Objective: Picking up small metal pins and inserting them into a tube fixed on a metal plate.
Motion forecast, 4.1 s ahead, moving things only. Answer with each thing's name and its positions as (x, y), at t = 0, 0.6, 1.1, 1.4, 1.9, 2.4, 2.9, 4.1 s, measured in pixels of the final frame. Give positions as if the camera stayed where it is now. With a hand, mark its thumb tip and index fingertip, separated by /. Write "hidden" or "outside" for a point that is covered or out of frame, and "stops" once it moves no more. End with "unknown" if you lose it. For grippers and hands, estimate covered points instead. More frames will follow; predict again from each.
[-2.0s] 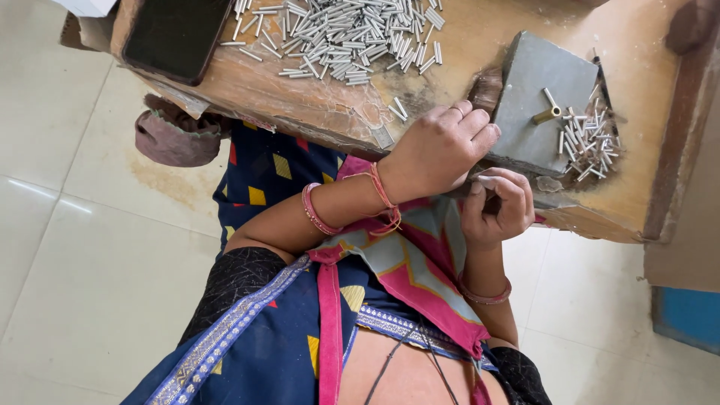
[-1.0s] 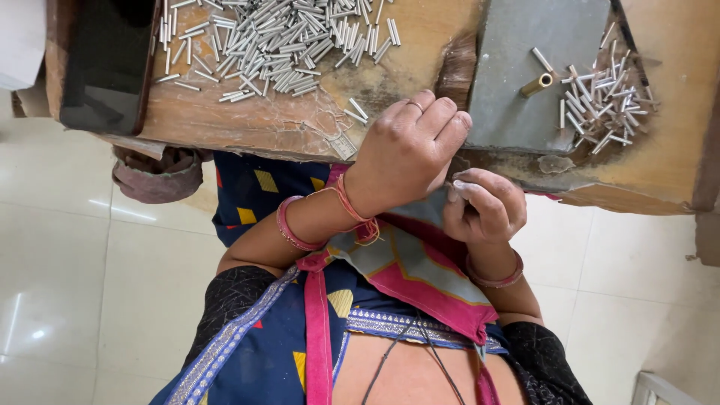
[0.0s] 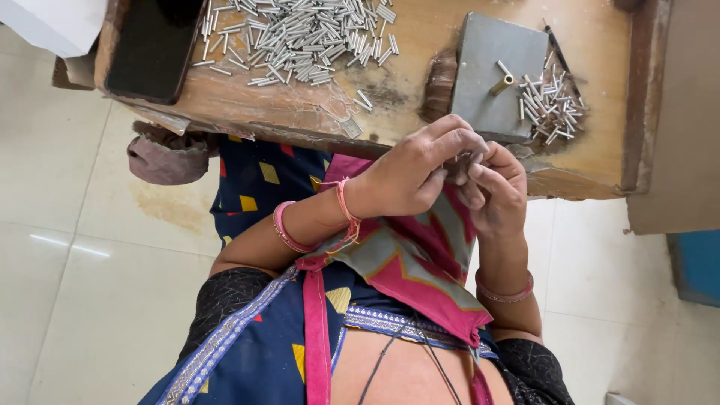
thin tuft of brown bristles: (453, 166) (470, 168) (470, 162) (469, 183) (467, 184) hidden hidden hidden
left hand: (439, 168)/(477, 145) (458, 168)/(455, 167) (427, 150)/(429, 140) (360, 105)/(370, 97) (381, 103)/(394, 88) (455, 183)/(462, 176) (458, 175)/(465, 174) (449, 191)/(464, 181)
right hand: (478, 165)/(478, 163) (461, 182)/(472, 166) (471, 166)/(476, 165) (482, 161)/(485, 167) (479, 160)/(487, 164) (467, 179)/(469, 174) (472, 182)/(473, 180) (468, 205)/(463, 208)

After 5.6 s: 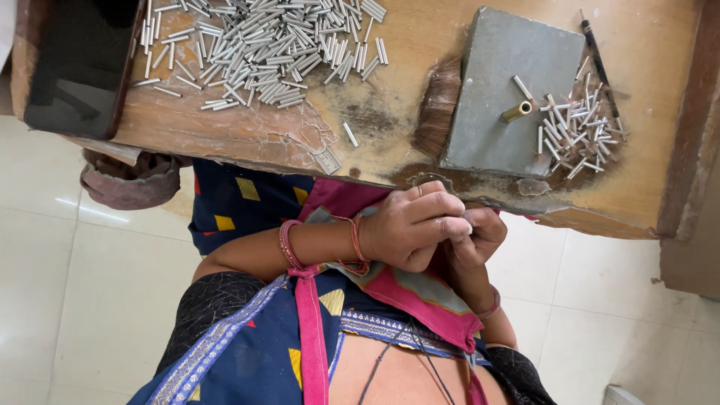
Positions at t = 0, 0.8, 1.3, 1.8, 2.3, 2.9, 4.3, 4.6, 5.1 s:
small silver metal tube: hidden hidden hidden hidden hidden (495, 205) (493, 213) (494, 220) (484, 224)
left hand: (442, 232)/(464, 228) (438, 234)/(459, 220) (451, 219)/(472, 212) (484, 220)/(493, 212) (475, 240)/(490, 225) (483, 209)/(481, 200) (480, 207)/(477, 203) (487, 211)/(472, 208) (476, 225)/(467, 216)
right hand: (457, 224)/(459, 224) (443, 228)/(442, 225) (466, 213)/(460, 216) (517, 207)/(510, 203) (505, 215)/(500, 199) (518, 215)/(521, 214) (493, 214)/(509, 210) (492, 221)/(507, 220) (479, 226)/(493, 225)

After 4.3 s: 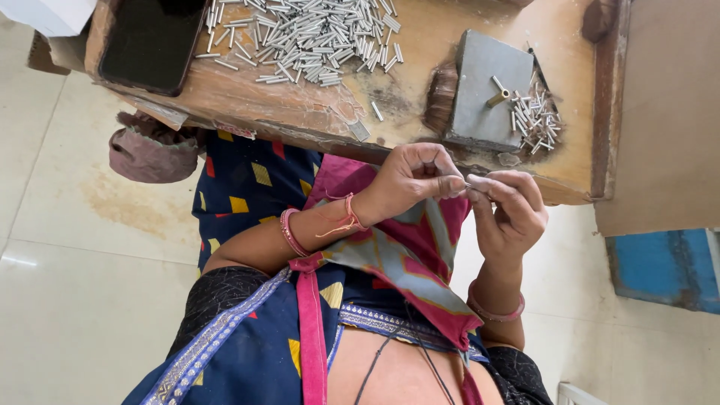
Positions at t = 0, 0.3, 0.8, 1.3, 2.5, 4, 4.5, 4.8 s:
small silver metal tube: (467, 186) (470, 187) (465, 184) (452, 180) hidden hidden (448, 175) (448, 173)
left hand: (457, 183)/(454, 183) (463, 184)/(451, 186) (459, 188)/(451, 185) (447, 185)/(437, 182) (438, 170)/(427, 173) (444, 176)/(430, 174) (449, 178)/(438, 174) (447, 176)/(441, 172)
right hand: (467, 186)/(479, 178) (470, 184)/(481, 179) (462, 185)/(473, 180) (449, 183)/(459, 180) (446, 181)/(455, 172) (434, 189)/(444, 177) (432, 188)/(432, 183) (420, 200)/(420, 196)

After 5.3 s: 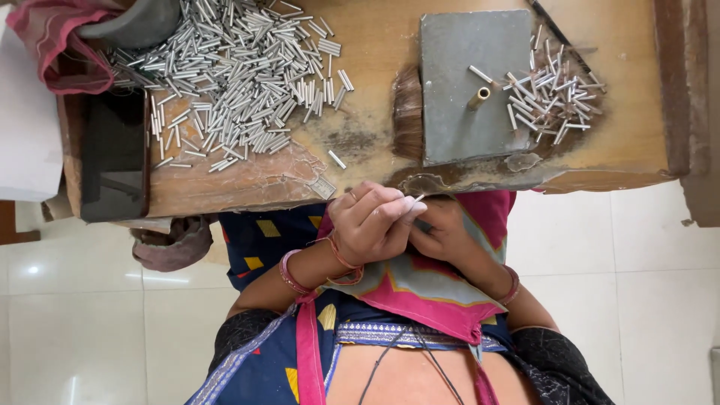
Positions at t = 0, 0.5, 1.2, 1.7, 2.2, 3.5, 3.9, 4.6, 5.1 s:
small silver metal tube: (419, 198) (435, 195) (435, 192) hidden hidden hidden hidden hidden hidden
thin tuft of brown bristles: hidden hidden hidden hidden hidden (408, 95) (420, 121) (441, 168) (449, 170)
left hand: (421, 202)/(408, 203) (434, 202)/(420, 205) (424, 191)/(413, 201) (361, 147)/(351, 156) (402, 135)/(407, 116) (389, 103)/(393, 93) (425, 186)/(421, 188) (439, 171)/(431, 171) (323, 65)/(328, 45)
right hand: (404, 222)/(402, 214) (442, 208)/(456, 185) (440, 194)/(448, 191) (439, 160)/(433, 153) (512, 114)/(513, 109) (435, 97)/(442, 93) (451, 158)/(438, 154) (444, 174)/(452, 175) (455, 144)/(455, 144)

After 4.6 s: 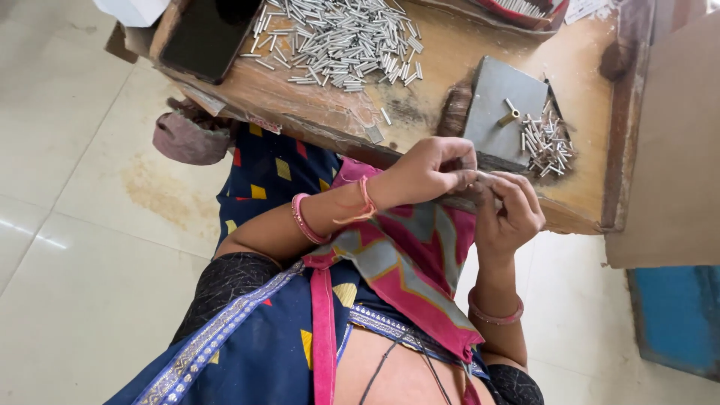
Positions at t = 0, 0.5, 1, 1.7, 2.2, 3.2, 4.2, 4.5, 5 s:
left hand: (474, 178)/(467, 177) (401, 86)/(411, 74) (470, 165)/(478, 161) (483, 206)/(504, 181) (480, 237)/(492, 218) (470, 218)/(489, 209) (469, 222)/(495, 216) (476, 222)/(498, 220) (476, 223)/(495, 208)
right hand: (480, 178)/(488, 178) (485, 167)/(485, 167) (489, 173)/(486, 171) (501, 205)/(502, 193) (489, 229)/(491, 225) (478, 218)/(481, 210) (481, 233)/(484, 220) (484, 228)/(489, 221) (487, 225)/(490, 213)

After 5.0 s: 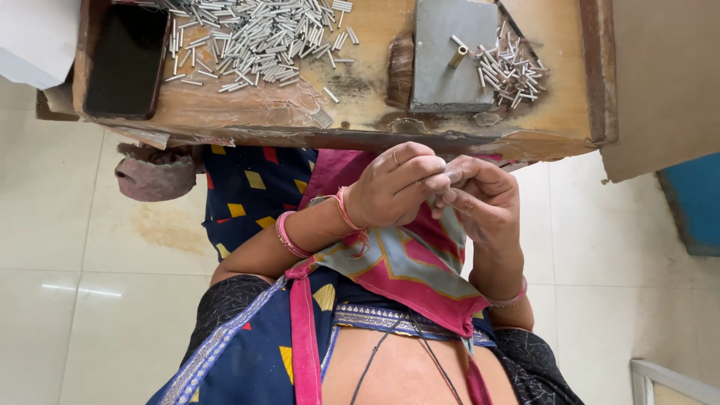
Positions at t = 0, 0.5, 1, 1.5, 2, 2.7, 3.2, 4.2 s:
small silver metal tube: (447, 177) (444, 169) (441, 167) (440, 167) (441, 161) (450, 159) (452, 165) (442, 152)
left hand: (435, 194)/(446, 175) (437, 174)/(432, 167) (433, 170)/(424, 166) (433, 169)/(425, 164) (437, 165)/(430, 161) (451, 159)/(448, 155) (449, 164)/(443, 164) (443, 156)/(430, 165)
right hand: (452, 191)/(451, 178) (465, 174)/(464, 169) (451, 170)/(455, 167) (443, 169)/(451, 163) (447, 163)/(452, 158) (464, 166)/(466, 161) (459, 168)/(463, 163) (448, 158)/(450, 157)

